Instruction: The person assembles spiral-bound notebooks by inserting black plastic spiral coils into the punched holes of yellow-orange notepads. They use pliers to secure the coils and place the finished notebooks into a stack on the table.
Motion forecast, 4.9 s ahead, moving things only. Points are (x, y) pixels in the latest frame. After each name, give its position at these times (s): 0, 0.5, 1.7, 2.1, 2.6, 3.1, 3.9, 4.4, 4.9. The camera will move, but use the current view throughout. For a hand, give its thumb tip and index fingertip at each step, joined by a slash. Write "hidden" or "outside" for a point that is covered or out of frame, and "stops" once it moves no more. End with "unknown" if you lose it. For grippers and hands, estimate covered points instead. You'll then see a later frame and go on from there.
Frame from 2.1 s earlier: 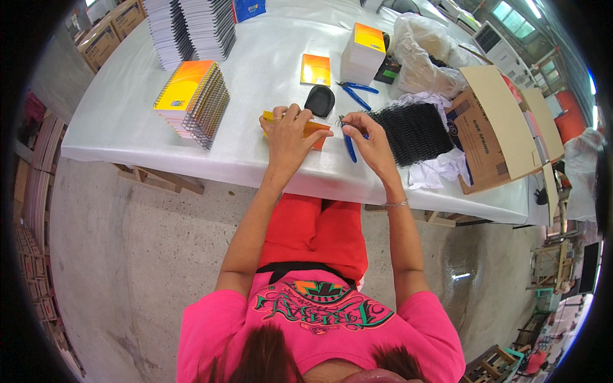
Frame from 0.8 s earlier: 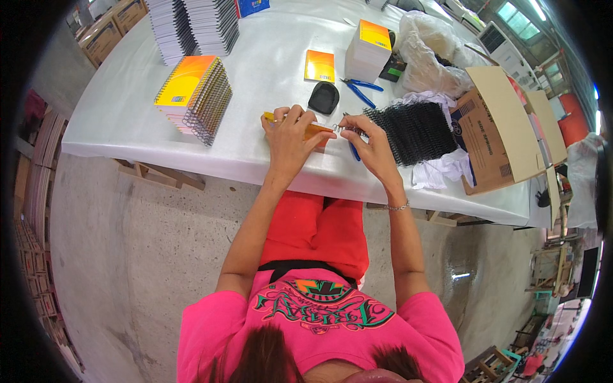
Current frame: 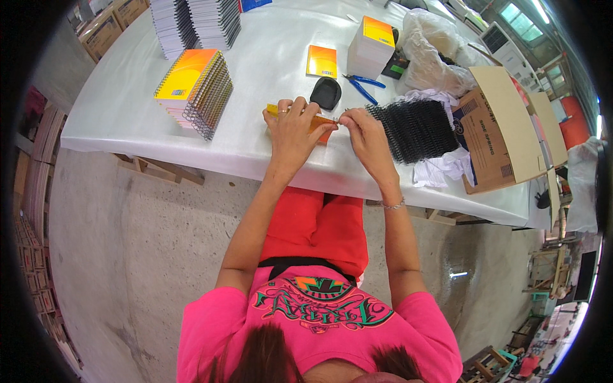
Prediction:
black spiral coil: (345, 124) (347, 118) (349, 120) (338, 123) (345, 147) (341, 143) (338, 139) (331, 131) (326, 127)
black oval pad: (326, 93) (326, 93) (326, 93) (326, 93) (328, 97) (333, 116) (329, 110) stops
left hand: (331, 126)/(315, 114) (323, 118)/(315, 111) (322, 119)/(313, 101) (314, 123)/(291, 104) (311, 131)/(276, 87) (311, 134)/(273, 86) (309, 130)/(278, 89) (307, 128)/(283, 99) (304, 125)/(283, 99)
right hand: (342, 122)/(344, 118) (338, 117)/(340, 114) (333, 115)/(335, 112) (333, 121)/(331, 118) (329, 111)/(332, 99) (339, 133)/(333, 125) (338, 110)/(332, 114) (330, 117)/(331, 119) (323, 115)/(328, 113)

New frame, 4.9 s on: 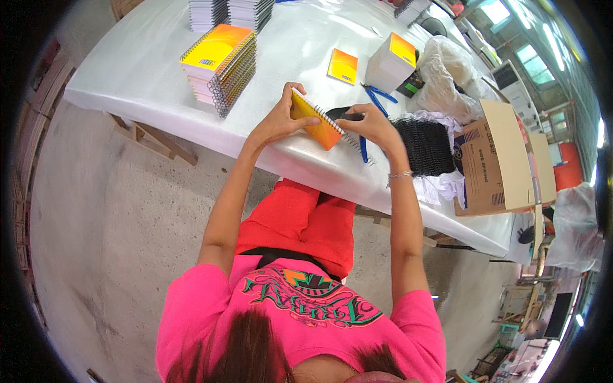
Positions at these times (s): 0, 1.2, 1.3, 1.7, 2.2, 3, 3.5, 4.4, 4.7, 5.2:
black spiral coil: (338, 129) (342, 127) (339, 129) (338, 115) (335, 118) hidden hidden (329, 114) stops
black oval pad: (343, 115) (344, 98) (329, 110) (351, 102) (357, 102) stops
left hand: (318, 123)/(303, 95) (312, 111)/(308, 97) (309, 110)/(307, 98) (312, 113)/(305, 104) (314, 117)/(308, 108) (314, 116)/(309, 107) (311, 119)/(309, 112) (313, 121)/(309, 116) stops
right hand: (338, 117)/(341, 117) (352, 94)/(341, 99) (338, 106)/(333, 107) (338, 103)/(348, 89) (328, 114)/(326, 110) (322, 113)/(322, 111) stops

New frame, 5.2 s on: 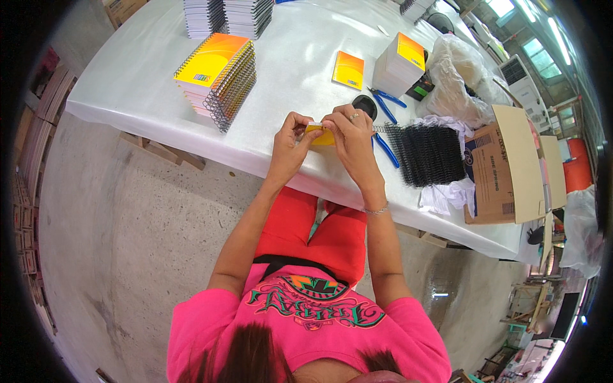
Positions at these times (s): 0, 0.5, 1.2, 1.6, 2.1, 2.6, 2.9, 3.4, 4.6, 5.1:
yellow-orange notepad: (328, 135) (328, 135) (331, 135) (331, 135) (332, 134) (341, 134) (340, 133) (341, 132) (320, 113) (197, 39)
black spiral coil: (337, 125) (341, 124) (344, 124) (344, 124) (343, 123) (351, 124) (350, 123) (349, 124) (325, 94) (203, 14)
blue-handled pliers: (382, 147) (382, 147) (382, 147) (382, 147) (382, 147) (377, 145) (375, 145) (340, 153) (369, 151) (381, 158)
left hand: (320, 129)/(310, 126) (320, 129)/(311, 125) (320, 129)/(309, 125) (321, 129)/(308, 125) (322, 130)/(310, 124) (326, 133)/(327, 120) (328, 129)/(331, 117) (327, 130)/(329, 121) (301, 110)/(301, 100) (171, 17)/(181, 6)
right hand: (326, 127)/(327, 122) (325, 127)/(324, 121) (325, 125)/(323, 119) (325, 126)/(323, 120) (322, 125)/(320, 118) (367, 147)/(391, 137) (366, 151)/(386, 138) (332, 167)/(352, 142) (363, 157)/(372, 140) (512, 352)/(520, 343)

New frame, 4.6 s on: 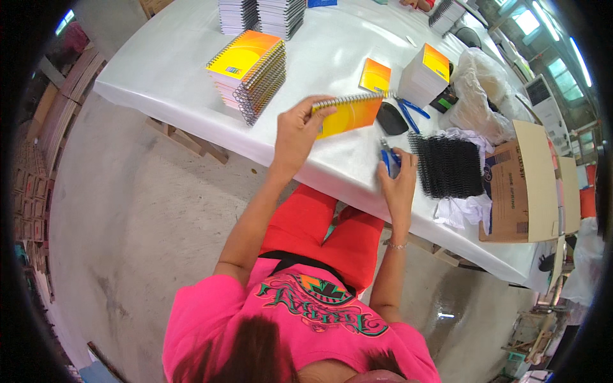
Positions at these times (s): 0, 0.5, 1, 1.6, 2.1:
yellow-orange notepad: (347, 115) (233, 34) (241, 44) (253, 54) (252, 56)
black spiral coil: (352, 98) (241, 11) (251, 46) (258, 64) (258, 65)
left hand: (329, 111)/(329, 101) (210, 11)/(220, 1) (286, 19)/(292, 30) (290, 44)/(295, 49) (290, 41)/(293, 47)
right hand: (385, 164)/(395, 148) (512, 362)/(522, 353) (472, 294)/(473, 295) (406, 187)/(402, 184) (404, 188)/(401, 185)

